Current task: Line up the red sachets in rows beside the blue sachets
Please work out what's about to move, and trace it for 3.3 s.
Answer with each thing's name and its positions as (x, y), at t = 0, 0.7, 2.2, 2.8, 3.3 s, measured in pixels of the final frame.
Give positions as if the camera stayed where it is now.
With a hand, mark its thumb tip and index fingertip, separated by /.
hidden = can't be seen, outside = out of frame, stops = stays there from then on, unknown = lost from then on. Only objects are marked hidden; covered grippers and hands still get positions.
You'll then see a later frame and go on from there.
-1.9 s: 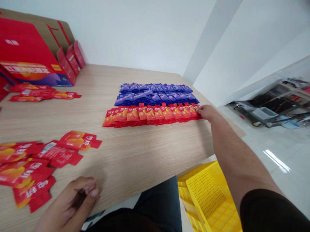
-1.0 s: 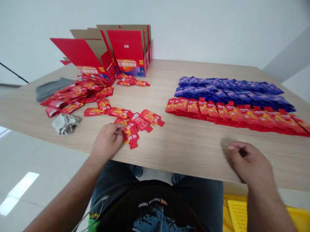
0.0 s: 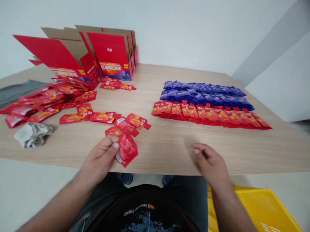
red sachet: (126, 150) (190, 156) (257, 119) hidden hidden
red sachet: (113, 132) (113, 132) (113, 132) (113, 132) (121, 146)
left hand: (128, 145)/(126, 153) (166, 166)/(165, 170) (150, 157)/(149, 162) (107, 142)/(117, 137) (118, 155)/(115, 142)
right hand: (193, 149)/(190, 147) (201, 153)/(196, 158) (268, 111)/(267, 111) (209, 141)/(210, 140) (209, 142)/(210, 141)

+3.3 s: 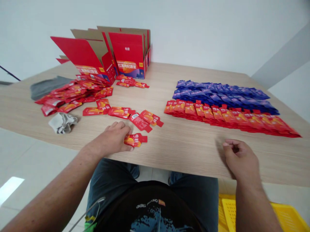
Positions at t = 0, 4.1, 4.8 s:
left hand: (131, 148)/(129, 136) (149, 140)/(146, 140) (149, 123)/(153, 109)

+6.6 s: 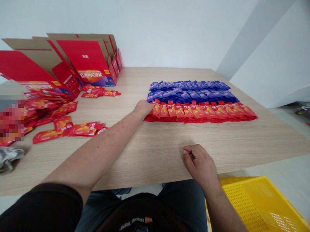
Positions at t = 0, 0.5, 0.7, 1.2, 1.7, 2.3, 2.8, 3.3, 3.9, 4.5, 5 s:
red sachet: (101, 131) (101, 131) (101, 131) (101, 131) (106, 141) (110, 130) (114, 151) (153, 117) (165, 107) (167, 110) (165, 110)
right hand: (184, 151)/(183, 151) (185, 151)/(183, 151) (185, 150)/(183, 151) (184, 150)/(184, 150) (137, 145)/(136, 140) (137, 134)/(137, 135) (129, 143)/(129, 136) (158, 107)/(166, 111) (169, 102)/(169, 103) (173, 104)/(172, 106) (169, 116)/(168, 113)

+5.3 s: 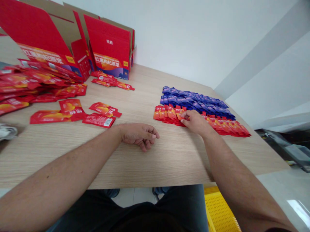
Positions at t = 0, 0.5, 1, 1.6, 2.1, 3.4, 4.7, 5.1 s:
red sachet: (105, 110) (105, 110) (105, 110) (122, 115) (144, 107) hidden (190, 115) (190, 115)
red sachet: (99, 120) (99, 120) (99, 120) (99, 120) (99, 120) (99, 120) (106, 126) (145, 125)
left hand: (158, 140)/(157, 138) (158, 141)/(158, 139) (115, 102)/(117, 99) (115, 119)/(112, 108) (144, 110)/(136, 107) (155, 128)/(155, 124) (108, 123)/(113, 113) (142, 126)/(143, 115)
right hand: (182, 120)/(181, 118) (182, 116)/(181, 115) (160, 127)/(157, 123) (160, 127)/(156, 123) (155, 127)/(153, 124) unknown

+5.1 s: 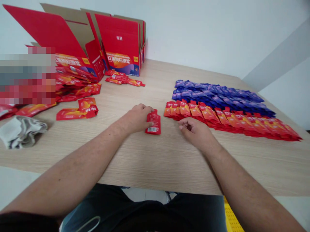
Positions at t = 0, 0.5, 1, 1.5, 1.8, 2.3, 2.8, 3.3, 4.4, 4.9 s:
red sachet: (154, 122) (166, 129) (173, 130) (235, 105) (222, 109) (218, 113) (217, 114) (219, 113) hidden hidden
pile of red sachets: (61, 85) (61, 85) (61, 85) (61, 85) (61, 85) (61, 85) (61, 85) (61, 85) (61, 85) (60, 77)
left hand: (152, 123)/(153, 112) (164, 121)/(163, 114) (157, 121)/(161, 116) (155, 121)/(158, 118) (155, 122)/(158, 118) (155, 122)/(158, 119) (155, 122)/(158, 119) (155, 122)/(158, 120) (64, 75)/(56, 72) (77, 80)/(61, 78)
right hand: (179, 128)/(177, 125) (166, 136)/(159, 128) (172, 130)/(176, 134) (235, 105)/(243, 110) (222, 109)/(229, 113) (222, 112)/(222, 117) (222, 113)/(223, 118) (229, 115)/(227, 120) (188, 141)/(188, 142) unknown

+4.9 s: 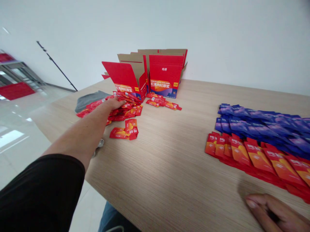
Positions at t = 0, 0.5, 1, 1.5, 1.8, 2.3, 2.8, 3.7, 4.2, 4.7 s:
pile of red sachets: (122, 108) (130, 115) (143, 126) (154, 134) (155, 135) (144, 142) stops
red sachet: (131, 127) (136, 134) (150, 150) (161, 164) (163, 167) (163, 167) (168, 170) (175, 187) (177, 188) (210, 213)
left hand: (127, 102)/(118, 100) (135, 107)/(127, 105) (151, 116)/(142, 113) (162, 126)/(151, 119) (162, 128)/(152, 119) (156, 164)/(158, 155) (158, 172)/(163, 161) (171, 192)/(172, 185) (169, 185)/(165, 183) (197, 220)/(196, 217)

